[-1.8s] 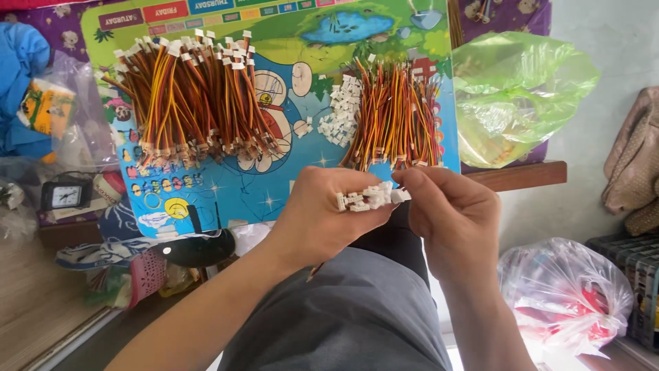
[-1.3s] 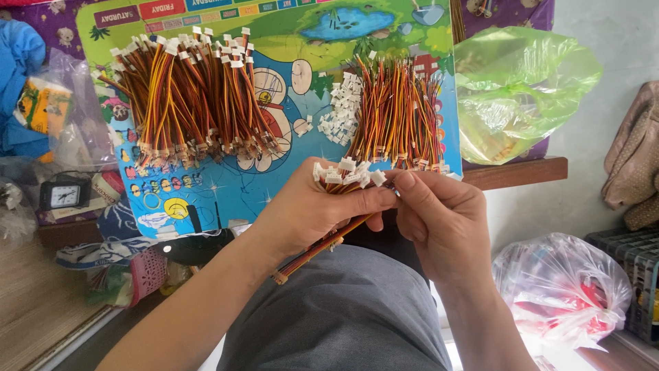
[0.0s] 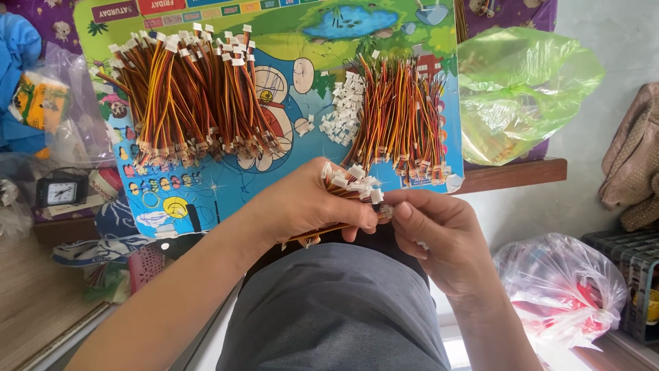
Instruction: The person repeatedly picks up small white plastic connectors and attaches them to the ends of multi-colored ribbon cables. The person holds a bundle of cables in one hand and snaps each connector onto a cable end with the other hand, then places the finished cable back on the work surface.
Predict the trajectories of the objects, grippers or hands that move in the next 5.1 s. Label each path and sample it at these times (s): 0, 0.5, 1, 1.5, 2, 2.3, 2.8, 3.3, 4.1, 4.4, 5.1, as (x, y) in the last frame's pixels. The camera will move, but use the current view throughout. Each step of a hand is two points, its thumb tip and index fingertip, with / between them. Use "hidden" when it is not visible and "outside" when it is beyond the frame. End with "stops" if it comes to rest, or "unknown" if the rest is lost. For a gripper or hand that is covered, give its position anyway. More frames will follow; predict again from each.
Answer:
bundle of cables with white connectors: (342, 192) (345, 190) (350, 188) (347, 186) (360, 194) (351, 194) (348, 194) (359, 197) (346, 194) (320, 165) (340, 180)
handful of small white connectors: (422, 245) (429, 219) (431, 216) (424, 218) (421, 222) (421, 223) hidden hidden hidden hidden hidden
left hand: (379, 231)/(369, 227) (375, 231)/(370, 224) (374, 231)/(371, 229) (372, 233)/(367, 230) (378, 222)/(357, 230) (375, 216)/(358, 227) (363, 211)/(353, 217) (368, 213)/(348, 216) (356, 213)/(351, 220) (345, 174)/(350, 195) (385, 176)/(369, 194)
right hand: (401, 209)/(387, 200) (396, 217)/(390, 201) (396, 216)/(391, 202) (394, 222)/(390, 211) (387, 217)/(388, 209) (382, 211)/(380, 201) (383, 209)/(382, 198) (377, 208)/(377, 199) (376, 202)/(365, 197) (378, 159)/(386, 161) (412, 168)/(409, 170)

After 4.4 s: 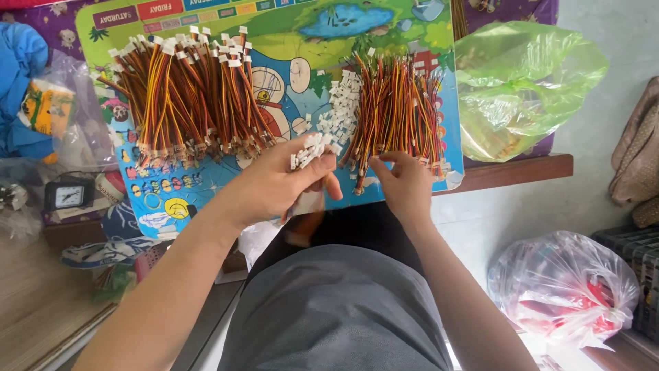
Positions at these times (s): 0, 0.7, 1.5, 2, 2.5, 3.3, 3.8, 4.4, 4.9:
bundle of cables with white connectors: (309, 165) (329, 179) (347, 199) (353, 194) (334, 178) (318, 174) (316, 178) (309, 174) (318, 181)
red-yellow ribbon cable: hidden (396, 140) (395, 183) (379, 207) (339, 223) (307, 222) (314, 221) (316, 211) (314, 220)
left hand: (334, 173)/(340, 193) (374, 174)/(359, 192) (401, 205)/(391, 203) (390, 167)/(391, 171) (382, 180)/(369, 187) (361, 189)/(352, 188) (362, 181)/(350, 197) (355, 186)/(347, 188) (350, 205)/(342, 206)
right hand: (373, 159)/(381, 161) (404, 167)/(401, 168) (390, 220)/(388, 228) (364, 261)/(387, 279) (386, 164)/(368, 167) (362, 155)/(354, 162) (366, 169)/(353, 173) (385, 184)/(358, 154) (389, 166)/(367, 176)

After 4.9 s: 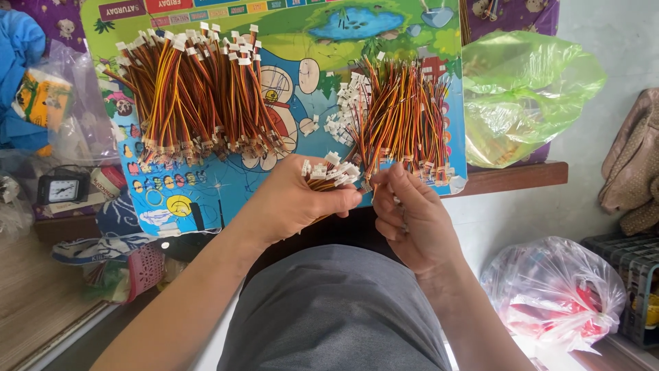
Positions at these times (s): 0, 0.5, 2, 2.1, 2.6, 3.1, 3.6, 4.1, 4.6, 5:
bundle of cables with white connectors: (326, 179) (331, 183) (344, 180) (344, 180) (348, 178) (356, 182) (354, 177) (349, 178) (302, 154) (337, 172)
handful of small white connectors: (399, 206) (410, 224) hidden hidden hidden (414, 209) (403, 207) (395, 210) hidden hidden
left hand: (357, 204)/(350, 205) (363, 216)/(357, 214) (359, 221)/(362, 216) (358, 223)/(362, 217) (357, 221)/(355, 221) (358, 215)/(355, 216) (366, 198)/(353, 207) (354, 199)/(343, 207) (327, 138)/(333, 161) (358, 189)/(338, 198)
right hand: (397, 166)/(375, 176) (390, 199)/(379, 185) (387, 213)/(382, 195) (386, 214)/(384, 197) (386, 214)/(383, 197) (382, 211)/(381, 198) (373, 200)/(376, 192) (367, 200)/(368, 191) (379, 191)/(384, 196) (376, 197)/(383, 202)

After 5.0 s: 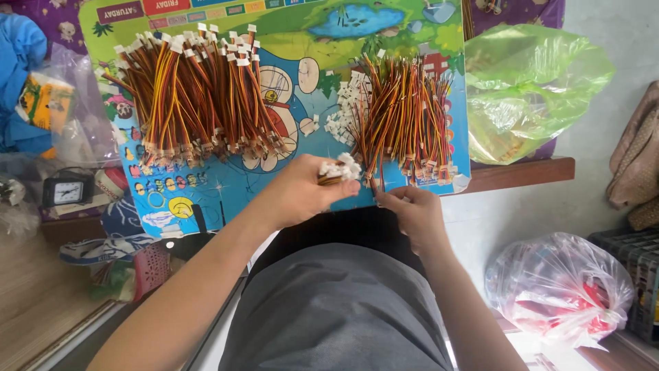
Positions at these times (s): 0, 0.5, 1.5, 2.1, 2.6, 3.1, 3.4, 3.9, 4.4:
bundle of cables with white connectors: (336, 173) (346, 179) (345, 174) (350, 191) (350, 185) (353, 186) (356, 188) (370, 190) (368, 184)
red-yellow ribbon cable: (377, 160) (387, 173) (385, 180) (337, 229) (332, 226) (332, 226) (333, 227) hidden hidden
handful of small white connectors: hidden hidden (428, 228) (429, 238) (436, 217) (433, 215) (433, 217) (433, 217) (420, 217)
left hand: (358, 190)/(338, 199) (387, 186)/(384, 185) (388, 187)/(380, 198) (385, 232)/(369, 235) (378, 232)/(369, 230) (374, 234)/(365, 233) (376, 234)/(365, 232) (378, 218)/(362, 223) (373, 210)/(359, 219)
right hand: (377, 196)/(384, 201) (383, 204)/(384, 223) (415, 176)/(388, 157) (413, 192)/(404, 195) (402, 218)/(396, 201) (401, 217)/(396, 204) (399, 217)/(395, 205) (396, 215)/(397, 207) (386, 211)/(389, 207)

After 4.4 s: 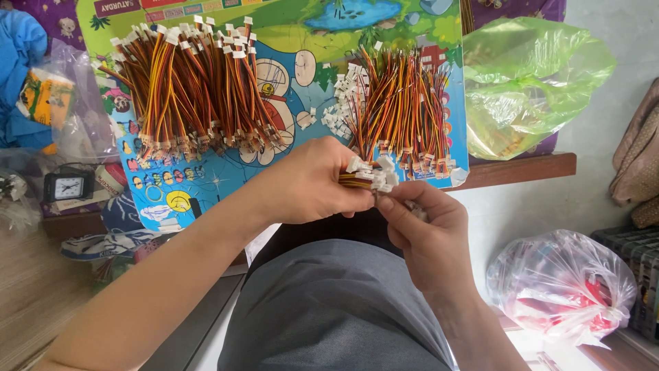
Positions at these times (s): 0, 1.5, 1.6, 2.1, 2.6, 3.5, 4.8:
bundle of cables with white connectors: (364, 176) (340, 186) (331, 190) (332, 192) (351, 171) (352, 178) (347, 179)
red-yellow ribbon cable: hidden (367, 191) (369, 185) (372, 192) (349, 223) (321, 238) (335, 221)
handful of small white connectors: (417, 210) hidden hidden hidden hidden hidden (423, 223)
left hand: (369, 201)/(356, 211) (364, 200)/(344, 220) (367, 196)/(350, 218) (376, 202)/(366, 203) (392, 193)/(381, 194) (394, 194)/(385, 208) (377, 221)/(367, 223)
right hand: (383, 204)/(386, 200) (367, 208)/(383, 220) (363, 218)/(373, 225) (355, 237)/(369, 248) (410, 170)/(393, 173) (400, 174)/(392, 179) (406, 190)/(395, 182)

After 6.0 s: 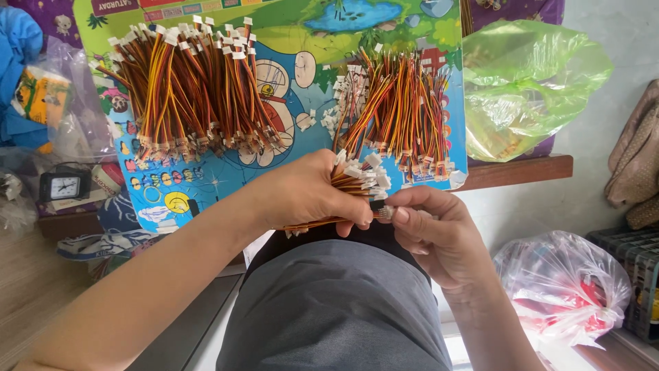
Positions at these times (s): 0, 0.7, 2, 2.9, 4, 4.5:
bundle of cables with white connectors: (352, 182) (357, 183) (303, 130) (331, 169) (335, 160) (356, 175)
red-yellow ribbon cable: hidden hidden (364, 134) (367, 136) (315, 216) (322, 221)
handful of small white connectors: (424, 232) (415, 212) hidden hidden (405, 203) (417, 223)
left hand: (368, 225)/(357, 226) (360, 213)/(344, 215) (312, 142)/(313, 141) (382, 170)/(361, 182) (378, 182)/(364, 199) (386, 215)/(367, 222)
right hand: (396, 218)/(392, 204) (382, 212)/(385, 200) (357, 167)/(353, 176) (365, 189)/(356, 198) (404, 186)/(380, 158) (404, 189)/(392, 177)

